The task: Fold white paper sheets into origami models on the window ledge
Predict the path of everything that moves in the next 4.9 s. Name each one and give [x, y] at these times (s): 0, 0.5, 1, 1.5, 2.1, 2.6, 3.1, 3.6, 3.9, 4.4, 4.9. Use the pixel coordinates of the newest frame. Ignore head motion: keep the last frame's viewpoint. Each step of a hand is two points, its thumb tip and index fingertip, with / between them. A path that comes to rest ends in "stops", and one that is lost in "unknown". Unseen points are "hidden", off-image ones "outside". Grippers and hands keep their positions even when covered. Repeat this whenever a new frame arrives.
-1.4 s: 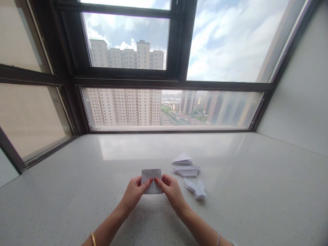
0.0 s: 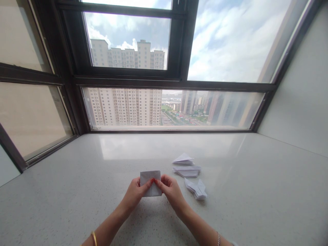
stack of square folded papers: [151, 183] [149, 182] [151, 184] [170, 220] [213, 222] [214, 221] [214, 216] stops
left hand: [154, 180]/[155, 184] [153, 179]/[153, 183] [152, 179]/[151, 176] [142, 173]/[142, 167] [140, 175]/[143, 170] [141, 175]/[145, 173] [143, 178]/[147, 178] [144, 179]/[149, 176] [149, 185]/[155, 181] [148, 192]/[157, 181] [149, 193]/[158, 182]
right hand: [156, 180]/[157, 186] [156, 178]/[157, 186] [156, 180]/[159, 188] [177, 209]/[181, 215] [219, 212]/[224, 222] [222, 213]/[225, 214] [205, 202]/[206, 201] [152, 200]/[145, 185] [151, 196]/[143, 185] [152, 198]/[144, 183] [152, 199]/[145, 184]

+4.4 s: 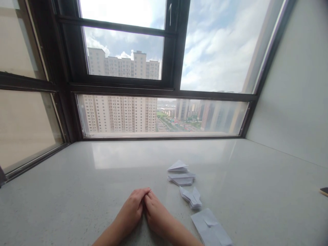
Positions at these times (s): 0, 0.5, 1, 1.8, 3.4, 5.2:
left hand: [143, 203]/[152, 190] [143, 204]/[153, 191] [142, 203]/[153, 192] [143, 203]/[152, 194] [142, 205]/[152, 199] [142, 204]/[153, 195]

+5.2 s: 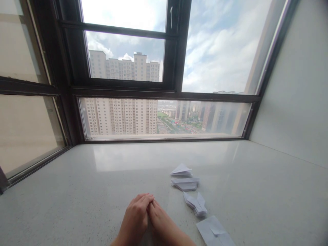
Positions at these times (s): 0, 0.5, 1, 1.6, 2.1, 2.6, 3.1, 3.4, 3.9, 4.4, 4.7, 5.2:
stack of triangular paper planes: [181, 170] [181, 170] [181, 170] [181, 170] [181, 170] [181, 170] [181, 170] [175, 173] [158, 173] [130, 178] stops
stack of long folded paper boats: [186, 184] [186, 184] [186, 184] [186, 184] [186, 184] [186, 184] [186, 184] [186, 184] [158, 186] [144, 196] [143, 194] [140, 197]
stack of pointed origami figures: [196, 204] [196, 204] [196, 204] [196, 204] [196, 204] [196, 204] [196, 204] [196, 204] [196, 204] [196, 204] [180, 208] [179, 218]
single long folded paper boat: hidden hidden hidden hidden hidden hidden hidden hidden [188, 185] [181, 186] [167, 183] [160, 184]
left hand: [145, 212]/[156, 201] [145, 211]/[156, 198] [144, 211]/[156, 200] [144, 213]/[156, 201] [142, 215]/[156, 200] [143, 214]/[156, 200] [139, 214]/[155, 198] [136, 208]/[152, 198] [138, 209]/[153, 200] [138, 197]/[141, 187] [135, 199]/[136, 190] [136, 200]/[142, 187]
right hand: [149, 216]/[140, 201] [149, 217]/[142, 200] [148, 218]/[140, 200] [149, 218]/[142, 200] [150, 219]/[141, 198] [151, 222]/[143, 200] [149, 216]/[140, 204] [174, 172]/[171, 169] [158, 181]/[162, 171] [188, 183]/[192, 173] [172, 196]/[174, 187] [216, 230]/[203, 195]

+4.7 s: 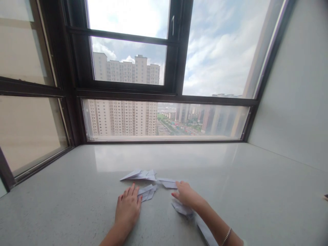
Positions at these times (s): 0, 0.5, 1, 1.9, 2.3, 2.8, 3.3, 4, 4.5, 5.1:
stack of square folded papers: [206, 232] [206, 232] [164, 203] [150, 196] stops
stack of triangular paper planes: [139, 176] [139, 176] [139, 176] [135, 172] [133, 173] [136, 173] [132, 172] [132, 173] [132, 175] [131, 171]
stack of long folded paper boats: [147, 193] [143, 195] [119, 202] [130, 187] [131, 188] [132, 188] [132, 187] [132, 189] [133, 190] [135, 189]
stack of pointed origami figures: [181, 206] [181, 216] [150, 194] [139, 189] [139, 188] [139, 189] [139, 189] [140, 189] hidden hidden
single long folded paper boat: [168, 183] [161, 184] [159, 180] [155, 178] stops
left hand: [138, 198]/[138, 190] [138, 199]/[144, 186] [142, 194]/[146, 183] [128, 186]/[126, 175] [132, 188]/[130, 174] [127, 182]/[123, 170] [128, 185]/[125, 176] [130, 186]/[126, 176] [130, 188]/[129, 180] [134, 188]/[134, 177]
right hand: [173, 196]/[175, 187] [216, 227]/[203, 195] [172, 220]/[163, 185] [155, 211]/[157, 185] [155, 204]/[157, 181] [153, 202]/[157, 182] [154, 201]/[157, 183] [154, 199]/[156, 184] [154, 202]/[155, 187] [152, 204]/[154, 185]

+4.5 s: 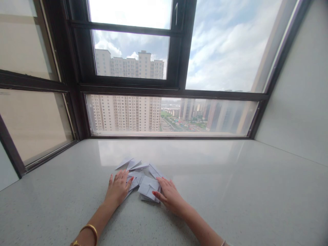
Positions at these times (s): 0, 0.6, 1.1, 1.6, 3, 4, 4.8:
stack of square folded papers: [149, 189] [149, 189] [149, 189] [156, 193] [159, 191] [159, 189] [158, 196]
stack of triangular paper planes: [131, 165] [130, 164] [129, 164] [133, 168] [140, 174] [141, 176] [148, 179]
stack of long folded paper boats: [133, 181] [135, 179] [127, 191] [126, 201] [129, 209] stops
stack of pointed origami figures: hidden hidden hidden [142, 192] [144, 193] [146, 202] [146, 202]
left hand: [131, 180]/[130, 173] [135, 179]/[135, 169] [134, 171]/[132, 165] [134, 170]/[132, 163] [136, 186]/[137, 173] [132, 179]/[136, 170] [141, 190]/[146, 177]
right hand: [153, 193]/[155, 180] [152, 195]/[155, 178] [153, 195]/[155, 180] [150, 198]/[153, 179] [158, 184]/[158, 173] [161, 180]/[159, 178] [163, 180]/[160, 175]

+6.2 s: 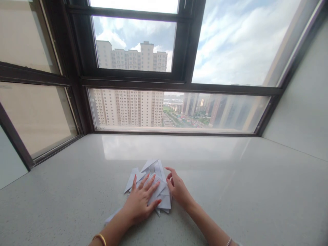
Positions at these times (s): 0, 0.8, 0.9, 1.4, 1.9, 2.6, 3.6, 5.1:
stack of square folded papers: [162, 196] [164, 196] [161, 193] [135, 184] [122, 177] [118, 175] stops
stack of triangular paper planes: [137, 180] [133, 182] [131, 182] [108, 179] [95, 175] stops
stack of long folded paper boats: [113, 217] [118, 213] [113, 217] [112, 209] [99, 207] [98, 204] stops
stack of pointed origami figures: [157, 211] [156, 209] [154, 207] [128, 196] [114, 189] [114, 190] hidden hidden
single square origami with crossed folds: [165, 204] [165, 204] [165, 200] [160, 197] [160, 197] [139, 190] [126, 191] [121, 191]
left hand: [159, 202]/[162, 183] [167, 186]/[161, 170] [164, 185]/[159, 171] [140, 176]/[138, 166] [127, 169]/[127, 161] [155, 217]/[159, 195] [132, 189]/[134, 184] [154, 198]/[151, 206]
right hand: [169, 180]/[165, 169] [175, 177]/[172, 167] [175, 177]/[172, 167] [173, 178]/[171, 168] [173, 178]/[170, 167] [175, 177]/[172, 167] [171, 169]/[168, 169] [164, 177]/[165, 187]

